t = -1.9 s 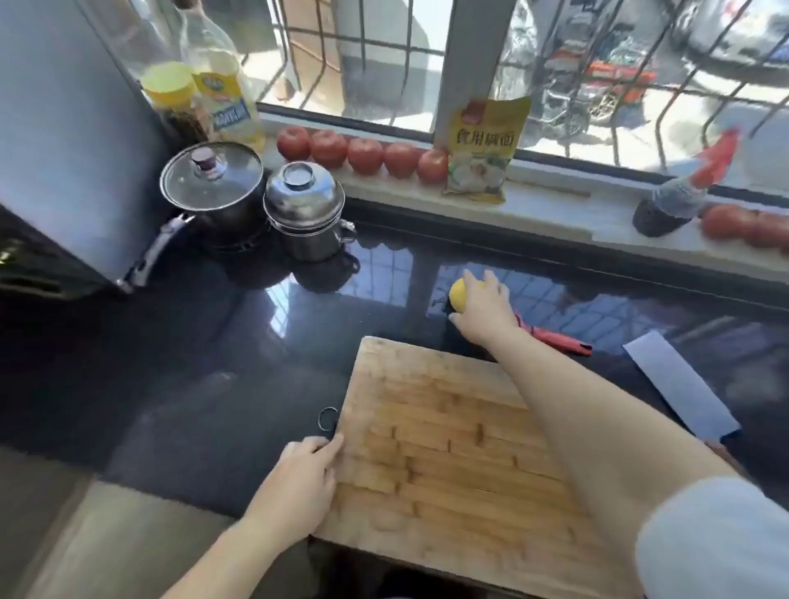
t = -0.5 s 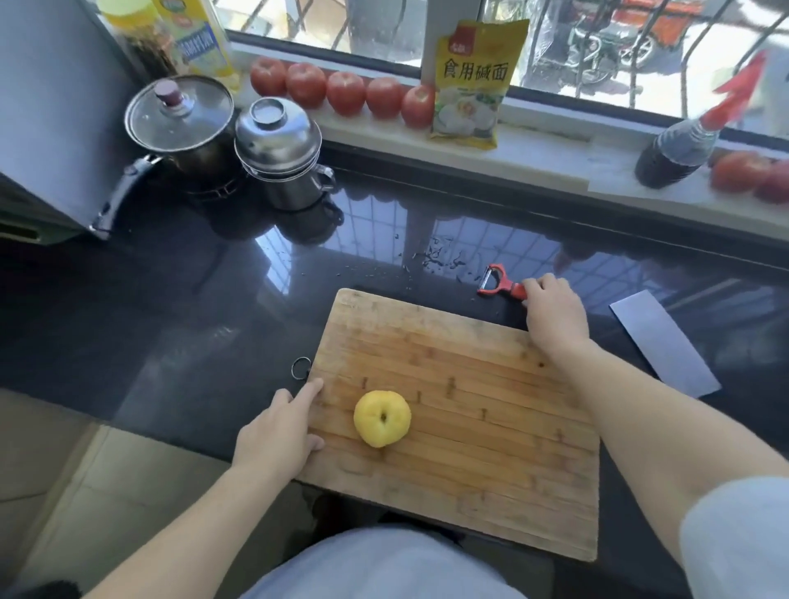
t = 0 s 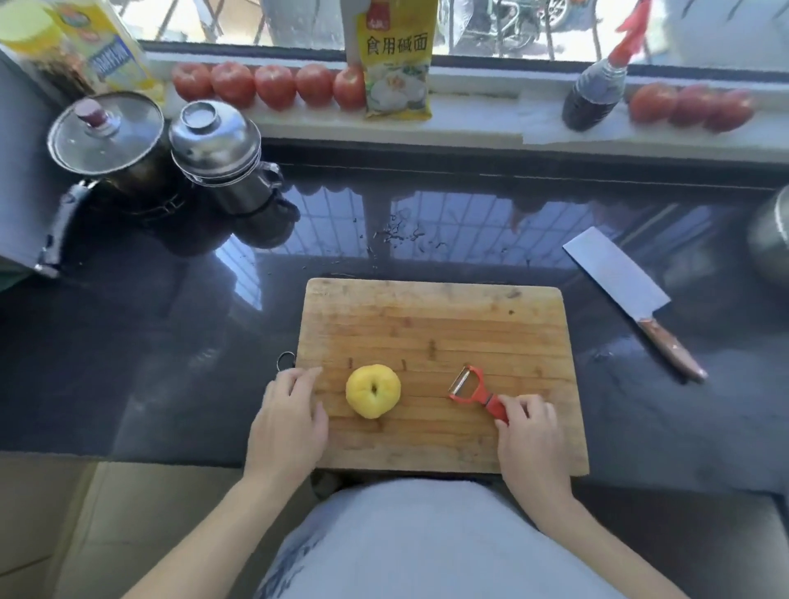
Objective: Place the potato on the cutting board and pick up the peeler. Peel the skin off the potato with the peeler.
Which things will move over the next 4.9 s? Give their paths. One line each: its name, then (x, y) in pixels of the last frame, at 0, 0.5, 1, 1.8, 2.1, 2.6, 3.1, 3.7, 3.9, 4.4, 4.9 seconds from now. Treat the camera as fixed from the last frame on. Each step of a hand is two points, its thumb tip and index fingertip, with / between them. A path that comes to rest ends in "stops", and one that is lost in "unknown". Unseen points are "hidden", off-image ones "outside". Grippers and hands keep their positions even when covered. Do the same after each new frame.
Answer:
round yellow potato: (372, 390) (375, 383) (374, 385) (360, 380) (369, 379) (386, 392) (412, 396) (418, 400) (408, 407) (389, 394) (403, 393)
red Y-shaped peeler: (482, 395) (484, 395) (484, 396) (481, 400) (491, 396) (494, 397) (457, 394) (460, 393) (479, 359) (484, 369) (439, 393)
left hand: (319, 409)/(319, 370) (374, 414)/(372, 358) (365, 376)/(368, 373) (371, 398)/(359, 361) (386, 390)/(369, 355) (407, 426)/(381, 345) (412, 386)/(418, 358) (422, 392)/(418, 361) (406, 400)/(412, 368) (365, 361)/(391, 359) (385, 349)/(425, 374)
right hand: (503, 429)/(503, 406) (497, 433)/(502, 400) (496, 423)/(501, 397) (487, 419)/(491, 405) (499, 410)/(497, 398) (499, 379)/(505, 414) (453, 372)/(470, 384) (455, 366)/(474, 382) (465, 350)/(482, 367) (476, 343)/(491, 377) (428, 368)/(453, 386)

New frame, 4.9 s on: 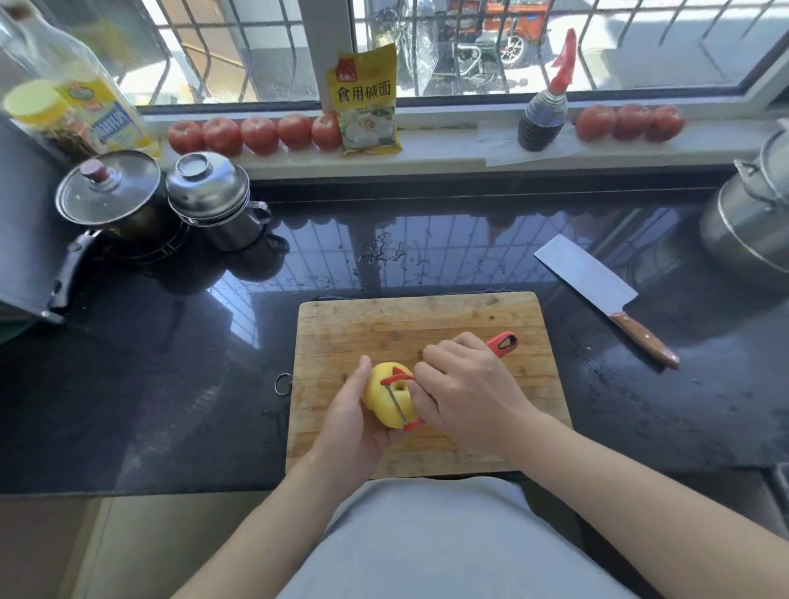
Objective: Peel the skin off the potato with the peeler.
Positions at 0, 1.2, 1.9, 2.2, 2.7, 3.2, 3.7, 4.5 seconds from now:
red Y-shaped peeler: (423, 388) (461, 367) (425, 382) (476, 347) (501, 353) (429, 388) (487, 349) (443, 387)
left hand: (372, 355)/(411, 377) (369, 366)/(406, 385) (385, 357)/(410, 379) (379, 363)/(406, 380) (362, 359)/(410, 386) (390, 353)/(422, 391) (380, 361)/(401, 385) (388, 366)/(422, 364)
right hand: (411, 367)/(436, 382) (453, 346)/(471, 371) (416, 363)/(439, 381) (464, 334)/(482, 353) (488, 335)/(499, 353) (415, 369)/(438, 379) (477, 332)/(497, 353) (433, 362)/(454, 394)

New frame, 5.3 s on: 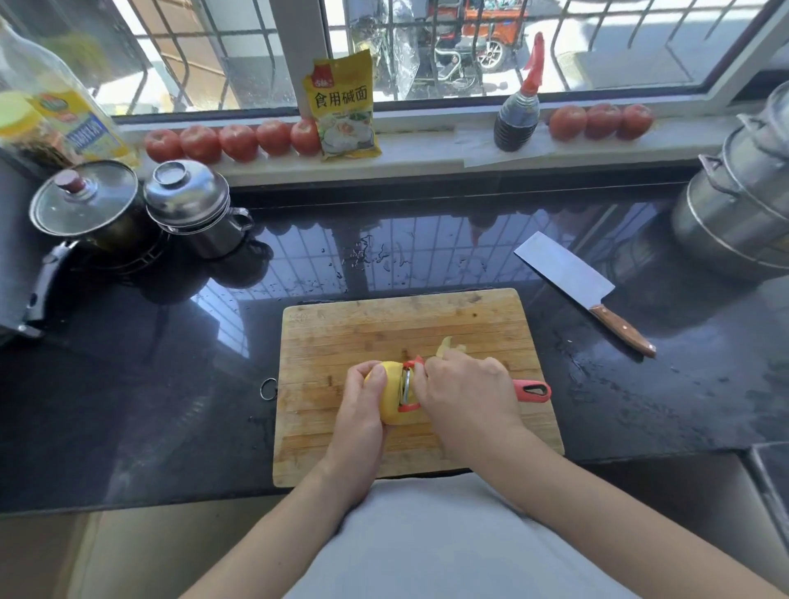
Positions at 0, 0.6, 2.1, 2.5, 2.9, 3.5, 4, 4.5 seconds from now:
round yellow potato: (394, 392) (384, 379) (380, 386) (392, 395) (395, 404) (390, 395) (395, 394) (383, 397)
red Y-shaped peeler: (434, 388) (464, 337) (473, 354) (422, 369) (426, 373) (440, 368) (427, 394) (474, 368)
left hand: (382, 359)/(388, 365) (356, 351)/(391, 360) (374, 356)/(407, 374) (384, 352)/(419, 383) (389, 370)/(420, 397) (379, 360)/(405, 383) (381, 357)/(403, 377) (371, 365)/(399, 387)
right hand: (430, 371)/(422, 371) (448, 323)/(461, 359) (464, 349)/(460, 349) (422, 346)/(411, 351) (429, 346)/(421, 355) (404, 372)/(419, 381) (405, 389)/(419, 401) (439, 366)/(446, 387)

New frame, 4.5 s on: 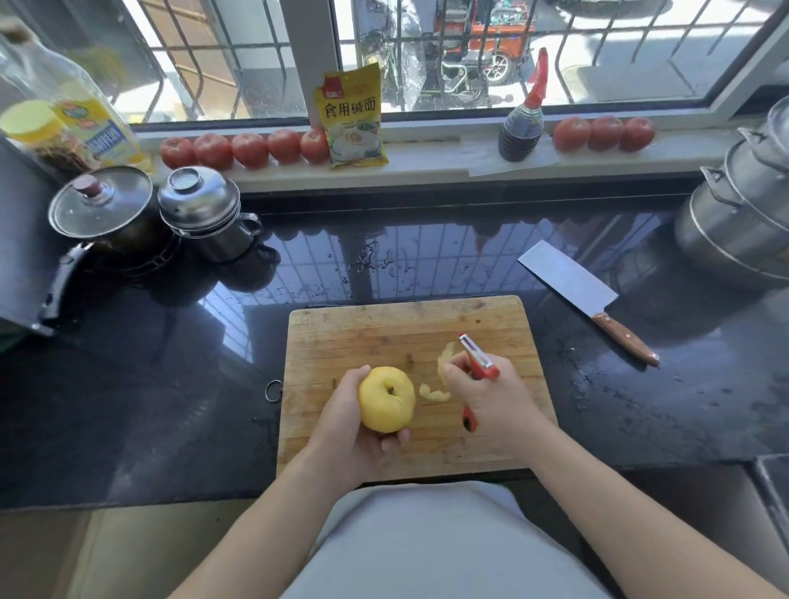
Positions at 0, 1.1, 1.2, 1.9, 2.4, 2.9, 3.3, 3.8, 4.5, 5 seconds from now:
round yellow potato: (387, 399) (394, 387) (390, 384) (396, 370) (405, 378) (397, 380) (397, 378) (393, 367) (393, 365) (401, 366)
red Y-shaped peeler: (477, 372) (467, 368) (478, 353) (443, 378) (452, 381) (504, 351) (455, 377) (457, 372) (475, 367) (443, 369)
left hand: (376, 367)/(403, 389) (385, 363)/(408, 352) (383, 359)/(403, 346) (389, 359)/(388, 335) (393, 361)/(396, 341) (380, 357)/(398, 357) (384, 363)/(387, 351) (371, 355)/(380, 339) (376, 352)/(382, 339) (399, 356)/(389, 336)
right hand: (443, 369)/(449, 390) (463, 365)/(455, 365) (476, 355)/(474, 357) (459, 376)/(447, 376) (470, 374)/(457, 371) (511, 370)/(501, 331) (462, 369)/(457, 368) (473, 368)/(461, 368) (491, 366)/(478, 358) (455, 361)/(445, 351)

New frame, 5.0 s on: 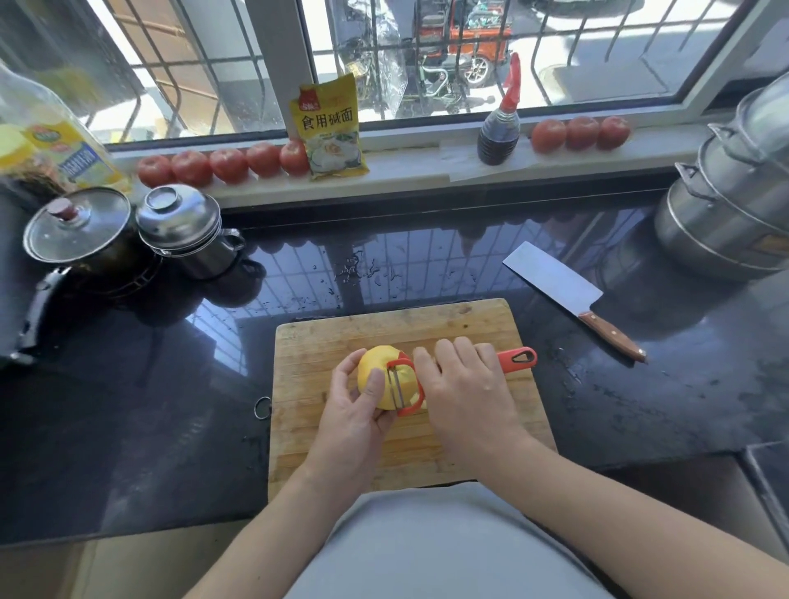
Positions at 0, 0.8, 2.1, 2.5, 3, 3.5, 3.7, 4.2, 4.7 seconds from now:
round yellow potato: (386, 378) (380, 378) (389, 401) (397, 406) (390, 407) (396, 413) (400, 418) (394, 403) (400, 409)
red Y-shaped peeler: (429, 379) (489, 357) (469, 358) (448, 378) (478, 356) (448, 386) (478, 348) (452, 391) (478, 346)
left hand: (382, 368)/(373, 348) (355, 363)/(382, 363) (379, 387)/(389, 380) (388, 390)/(402, 380) (386, 394)/(394, 379) (388, 410)/(405, 391) (393, 416)/(404, 394) (386, 398)/(398, 377) (387, 400)/(398, 387)
right hand: (440, 371)/(430, 361) (499, 367)/(488, 332) (479, 363)/(467, 352) (464, 366)/(447, 362) (488, 363)/(477, 350) (459, 368)/(440, 358) (495, 356)/(477, 343) (455, 383)/(440, 366) (496, 358)/(481, 342)

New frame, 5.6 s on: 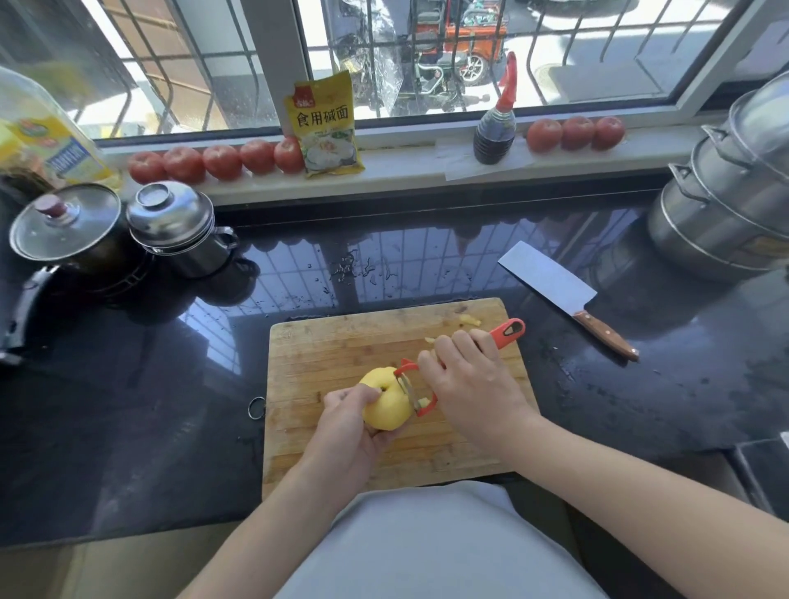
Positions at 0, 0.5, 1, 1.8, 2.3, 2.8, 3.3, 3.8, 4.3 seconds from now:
round yellow potato: (387, 398) (384, 399) (392, 402) (390, 403) (399, 412) (389, 411) (389, 408) stops
red Y-shaped peeler: (435, 375) (488, 355) (440, 394) (438, 394) (494, 354) (492, 371) (440, 393) (491, 372) (436, 391)
left hand: (378, 392)/(373, 386) (372, 390)/(380, 386) (382, 390)/(377, 395) (383, 390)/(384, 385) (385, 397)/(395, 385) (384, 395)/(384, 387) (387, 389)/(384, 385) (384, 394)/(388, 389) (385, 388)/(394, 381)
right hand: (453, 364)/(441, 364) (504, 372)/(489, 351) (429, 372)/(449, 394) (424, 375)/(445, 386) (483, 343)/(498, 361) (480, 354)/(489, 376) (427, 372)/(447, 381) (471, 351)/(484, 366) (425, 370)/(445, 381)

